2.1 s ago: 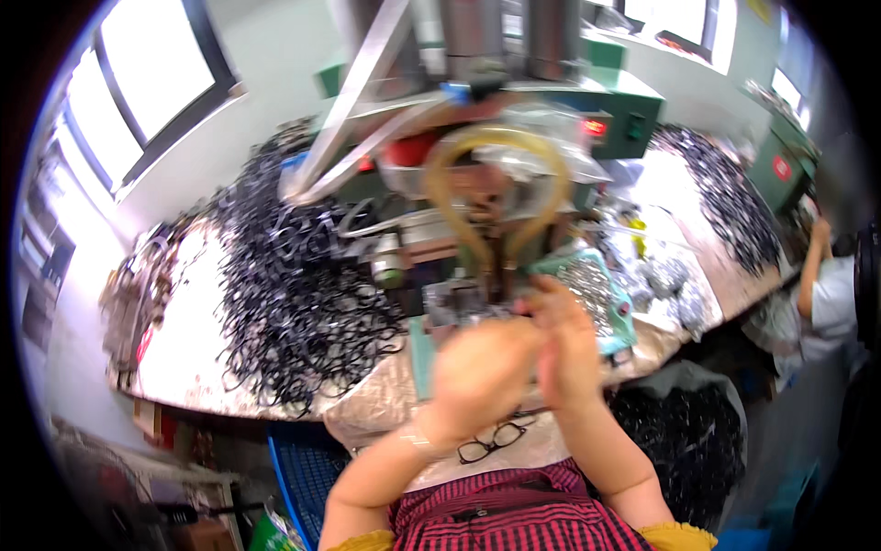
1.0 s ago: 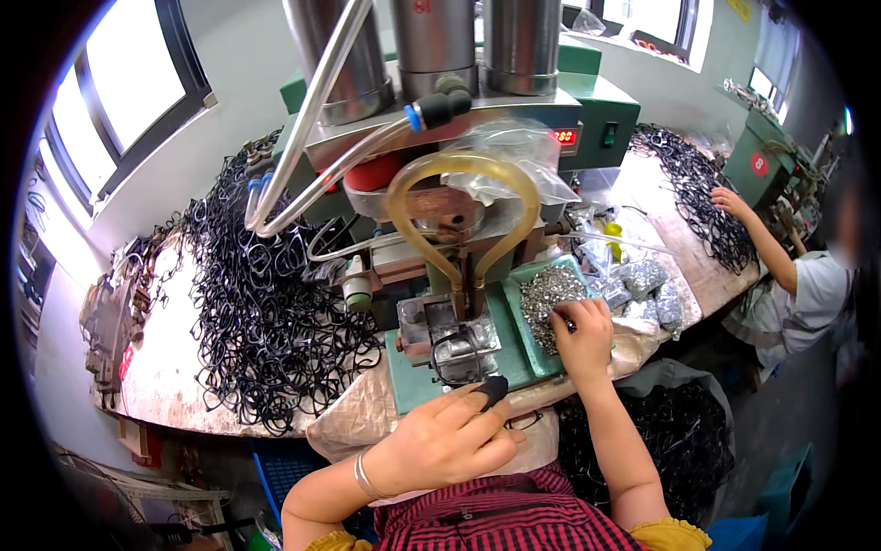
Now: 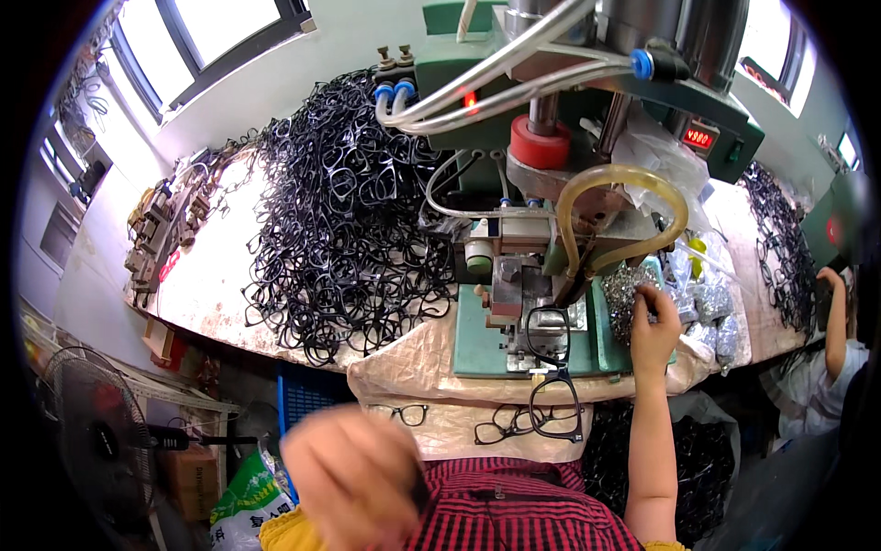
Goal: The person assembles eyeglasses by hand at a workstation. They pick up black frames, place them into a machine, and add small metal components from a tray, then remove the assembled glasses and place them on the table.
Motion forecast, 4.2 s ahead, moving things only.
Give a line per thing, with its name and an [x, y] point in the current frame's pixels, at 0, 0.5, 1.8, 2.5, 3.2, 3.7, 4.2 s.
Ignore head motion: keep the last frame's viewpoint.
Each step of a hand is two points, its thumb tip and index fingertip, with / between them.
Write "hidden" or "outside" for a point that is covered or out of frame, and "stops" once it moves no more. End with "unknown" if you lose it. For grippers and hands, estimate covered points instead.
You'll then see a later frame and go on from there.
black eyeglass frame: hidden hidden [473, 304] [465, 280] [501, 311] [553, 372] [553, 374]
left hand: [364, 508]/[387, 511] [370, 300]/[377, 293] [480, 317]/[472, 295] [483, 302]/[485, 295] [506, 345]/[505, 338] [546, 383]/[561, 374] [308, 298]/[306, 292]
right hand: [642, 297]/[644, 287] [649, 326]/[651, 318] [608, 286]/[613, 273] [631, 295]/[630, 284] [573, 322]/[596, 271] [606, 276]/[611, 274] [651, 293]/[650, 285]

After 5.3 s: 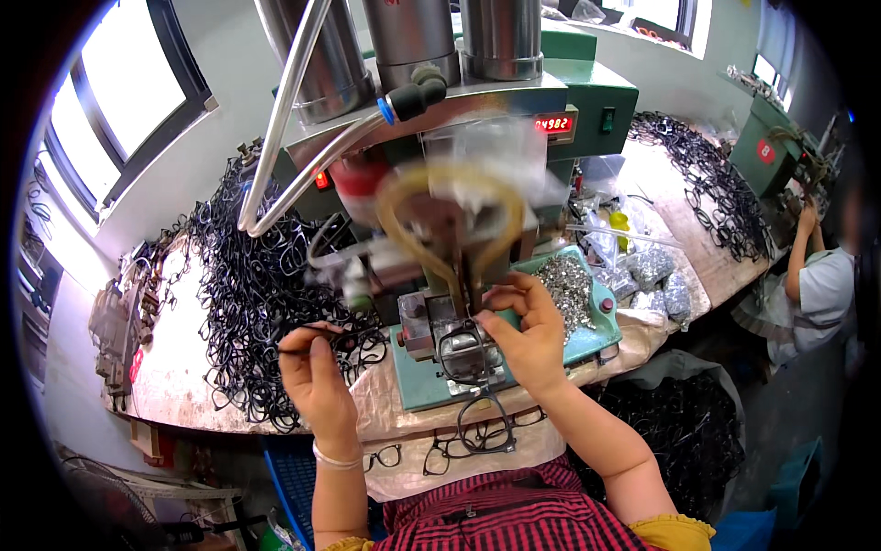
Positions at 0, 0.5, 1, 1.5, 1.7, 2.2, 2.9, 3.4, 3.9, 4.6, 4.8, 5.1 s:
black eyeglass frame: [328, 339] [341, 300] [338, 298] [447, 380] [479, 385] [476, 389] [476, 389] [476, 389] hidden hidden hidden hidden
black eyeglass frame: hidden hidden hidden hidden hidden hidden hidden [349, 364] [477, 439] [477, 387] stops
left hand: [321, 340]/[322, 334] [355, 317]/[355, 307] [359, 320]/[355, 306] [451, 394]/[461, 378] [478, 401]/[492, 388] [380, 422]/[376, 413] [302, 328]/[305, 313] [343, 347]/[344, 358] [456, 380]/[479, 409] [410, 423]/[403, 402] [288, 356]/[282, 345] [282, 306]/[282, 299]
right hand: [483, 316]/[498, 280] [460, 320]/[480, 274] [468, 325]/[493, 277] [505, 326]/[507, 290] [569, 310]/[572, 296] [603, 295]/[600, 286] [611, 331]/[614, 326] [485, 317]/[497, 289] [503, 327]/[504, 289] [569, 299]/[571, 293] [564, 298]/[566, 292] [558, 306]/[559, 296]

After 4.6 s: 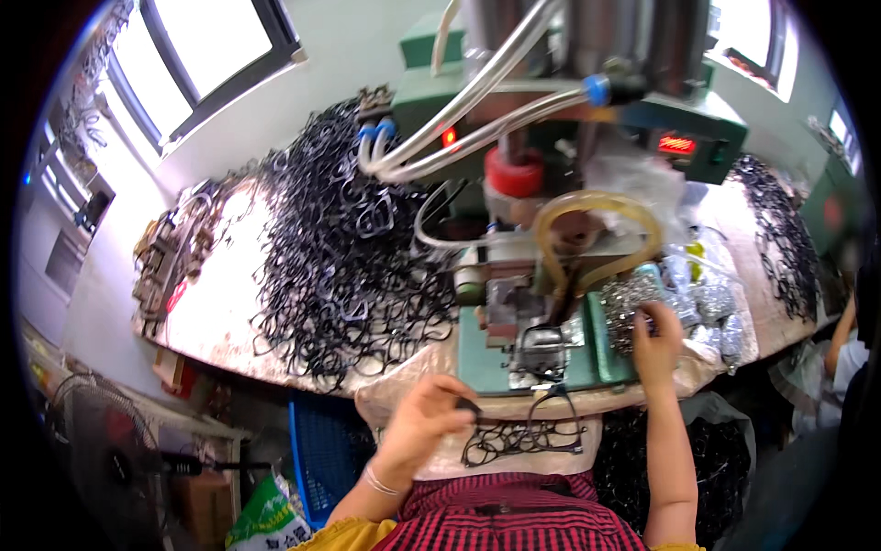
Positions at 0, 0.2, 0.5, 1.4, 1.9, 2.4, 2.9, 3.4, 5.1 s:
black eyeglass frame: hidden hidden hidden [405, 327] [553, 385] [546, 387] [546, 387] [546, 387] hidden
black eyeglass frame: hidden hidden hidden hidden hidden hidden hidden [370, 246] [547, 390]
left hand: [464, 410]/[461, 387] [352, 320]/[350, 308] [349, 267]/[350, 260] [414, 323]/[418, 310] [540, 403]/[559, 391] [443, 407]/[449, 398] [376, 278]/[370, 269] [366, 246]/[376, 256] [301, 351]/[301, 350]
right hand: [638, 316]/[641, 310] [635, 314]/[637, 308] [627, 320]/[630, 311] [560, 317]/[580, 278] [628, 322]/[632, 311] [626, 309]/[632, 299] [619, 297]/[617, 290] [596, 329]/[599, 318] [655, 305]/[655, 296]

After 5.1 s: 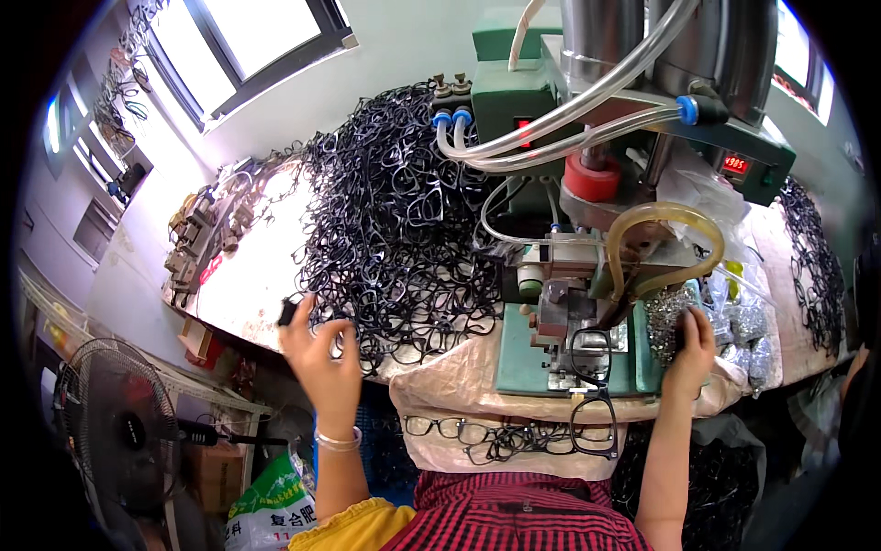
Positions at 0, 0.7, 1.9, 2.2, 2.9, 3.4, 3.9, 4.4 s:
black eyeglass frame: hidden hidden [587, 373] [592, 390] [592, 390] [592, 390] hidden hidden
black eyeglass frame: hidden hidden hidden hidden hidden [458, 297] [541, 378] [591, 387]
left hand: [344, 333]/[344, 332] [408, 320]/[402, 320] [593, 442]/[602, 432] [410, 363]/[405, 370] [423, 332]/[427, 324] [451, 311]/[457, 303] [560, 379]/[569, 371] [575, 401]/[599, 392]
right hand: [693, 319]/[693, 309] [654, 352]/[659, 337] [654, 322]/[654, 311] [678, 310]/[679, 302] [700, 382]/[706, 375] [611, 321]/[632, 291] [614, 333]/[631, 293] [645, 297]/[650, 289]

